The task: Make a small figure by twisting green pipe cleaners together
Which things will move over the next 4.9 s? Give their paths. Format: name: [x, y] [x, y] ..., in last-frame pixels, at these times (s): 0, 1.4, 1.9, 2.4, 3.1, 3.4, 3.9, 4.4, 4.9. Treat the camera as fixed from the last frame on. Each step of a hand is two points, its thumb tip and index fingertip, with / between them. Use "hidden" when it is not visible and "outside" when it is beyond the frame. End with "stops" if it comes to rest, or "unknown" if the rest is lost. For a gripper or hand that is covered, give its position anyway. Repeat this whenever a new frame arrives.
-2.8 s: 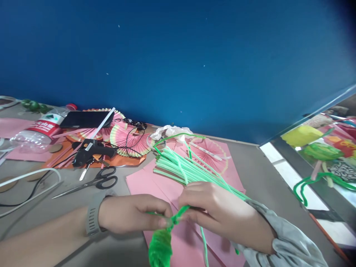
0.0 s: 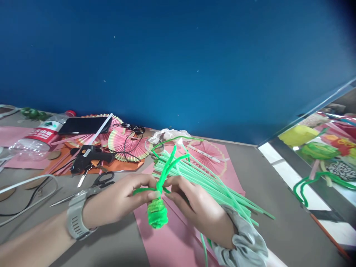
green pipe cleaner figure with coiled head: [158, 204] [165, 229] [156, 184] [159, 266] [150, 211] [159, 213] [145, 243] [155, 200] [173, 263]
left hand: [159, 192]/[156, 199] [167, 211]/[169, 214] [154, 174]/[150, 181] [162, 254]/[155, 262] [158, 194]/[154, 200] [161, 198]/[159, 203] [155, 234]/[148, 229] [154, 184]/[154, 190] outside
right hand: [170, 191]/[165, 188] [172, 207]/[161, 207] [172, 197]/[163, 199] [158, 259]/[161, 262] [193, 233]/[197, 243] [175, 206]/[182, 214] [189, 210]/[201, 222] [179, 204]/[175, 204] [166, 207]/[167, 217]

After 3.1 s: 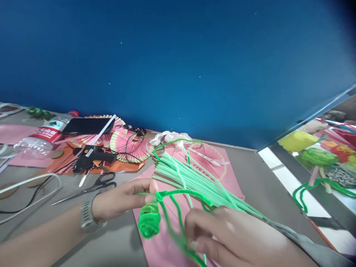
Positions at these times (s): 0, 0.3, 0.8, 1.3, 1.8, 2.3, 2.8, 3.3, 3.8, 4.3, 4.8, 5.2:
green pipe cleaner figure with coiled head: [152, 212] [160, 214] [146, 244] [156, 201] [174, 263] [158, 192] [172, 256] [162, 190] [173, 262] [169, 255] [161, 198] [175, 265]
left hand: [159, 195]/[155, 201] [162, 199]/[161, 204] [156, 234]/[149, 230] [155, 185]/[155, 192] outside [155, 182]/[155, 189] [171, 261]/[167, 266] [158, 180]/[158, 188] outside [173, 254]/[162, 257] [159, 188]/[160, 193] [156, 265]/outside
right hand: [194, 235]/[197, 244] [176, 207]/[182, 216] [190, 212]/[202, 224] [180, 206]/[175, 205] [168, 208]/[168, 218] [187, 205]/[171, 208] [164, 215]/[167, 220] [184, 199]/[178, 205] [162, 239]/[169, 239] [161, 212]/[162, 217] [181, 205]/[170, 203] [166, 234]/[169, 237]

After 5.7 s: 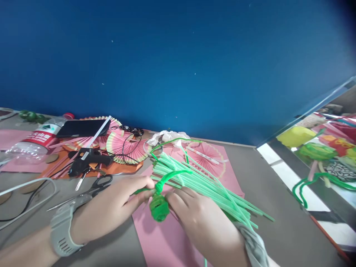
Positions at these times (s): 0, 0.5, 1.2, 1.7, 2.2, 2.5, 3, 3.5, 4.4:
green pipe cleaner figure with coiled head: [159, 202] [140, 261] [132, 265] [154, 241] [155, 212] [151, 256] [152, 219] [157, 201] [164, 192]
left hand: [151, 191]/[154, 193] outside outside [155, 223]/[152, 228] [151, 199]/[152, 210] [148, 244]/[147, 250] [157, 205]/[156, 213] [157, 192]/[161, 202] [163, 208]/[160, 185]
right hand: [174, 206]/[167, 208] [160, 266]/[167, 259] outside/[167, 265] [161, 207]/[163, 219] [167, 199]/[164, 207] [154, 234]/[162, 240] [170, 194]/[166, 203] [171, 191]/[166, 205] [177, 187]/[177, 190]

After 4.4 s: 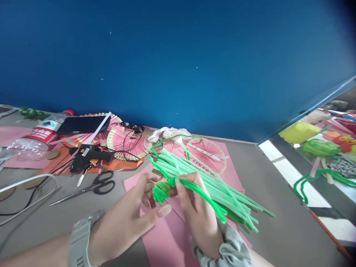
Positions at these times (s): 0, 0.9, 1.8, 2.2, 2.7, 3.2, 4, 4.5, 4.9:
green pipe cleaner figure with coiled head: [165, 188] [158, 182] [156, 185] [160, 184] [162, 181] [160, 176] [160, 178] [170, 172] [169, 173]
left hand: [164, 203]/[161, 181] [152, 184]/[157, 174] [152, 175]/[156, 175] [160, 187]/[171, 181] [158, 185]/[161, 198] [156, 180]/[159, 189] [158, 181]/[160, 188] [142, 166]/[150, 168] [150, 189]/[158, 187]
right hand: [178, 183]/[178, 186] [173, 179]/[170, 194] [155, 195]/[160, 202] [159, 200]/[169, 208] [160, 191]/[158, 188] [165, 184]/[162, 187] [166, 179]/[167, 187] [174, 174]/[172, 181] [173, 177]/[171, 184]

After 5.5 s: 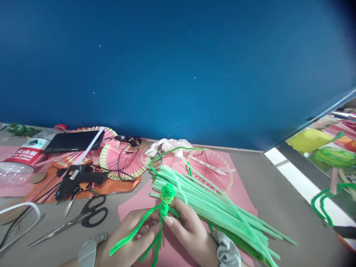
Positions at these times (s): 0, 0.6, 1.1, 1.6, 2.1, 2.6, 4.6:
green pipe cleaner figure with coiled head: [166, 201] [167, 206] [167, 212] [168, 212] [161, 203] [165, 210] [153, 189]
bent dark green pipe cleaner: [172, 150] [172, 150] [172, 150] [172, 150] [172, 150] [159, 155] [164, 211]
left hand: [160, 223]/[165, 223] [158, 222]/[164, 224] [154, 228]/[163, 230] unknown
right hand: [165, 214]/[163, 212] [164, 213]/[161, 214] [162, 221]/[160, 223] [165, 220]/[164, 225] [187, 178]/[187, 172] [161, 159]/[159, 152] [168, 215]/[165, 228]

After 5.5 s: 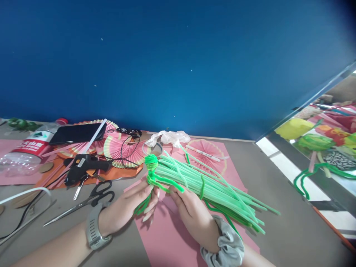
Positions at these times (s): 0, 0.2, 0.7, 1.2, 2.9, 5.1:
green pipe cleaner figure with coiled head: [151, 169] [152, 170] [151, 168] [151, 168] [148, 154] [155, 162]
bent dark green pipe cleaner: [164, 188] [164, 186] [161, 189] [162, 185] [138, 195] [126, 208]
left hand: [153, 184]/[159, 197] [155, 190]/[163, 189] [145, 183]/[152, 174] [148, 186]/[157, 179] [136, 172]/[144, 169] [145, 184]/[150, 189]
right hand: [173, 192]/[170, 200] [173, 191]/[165, 193] [172, 196]/[162, 196] [173, 189]/[168, 195] [136, 243]/[120, 218] [141, 236]/[140, 240]

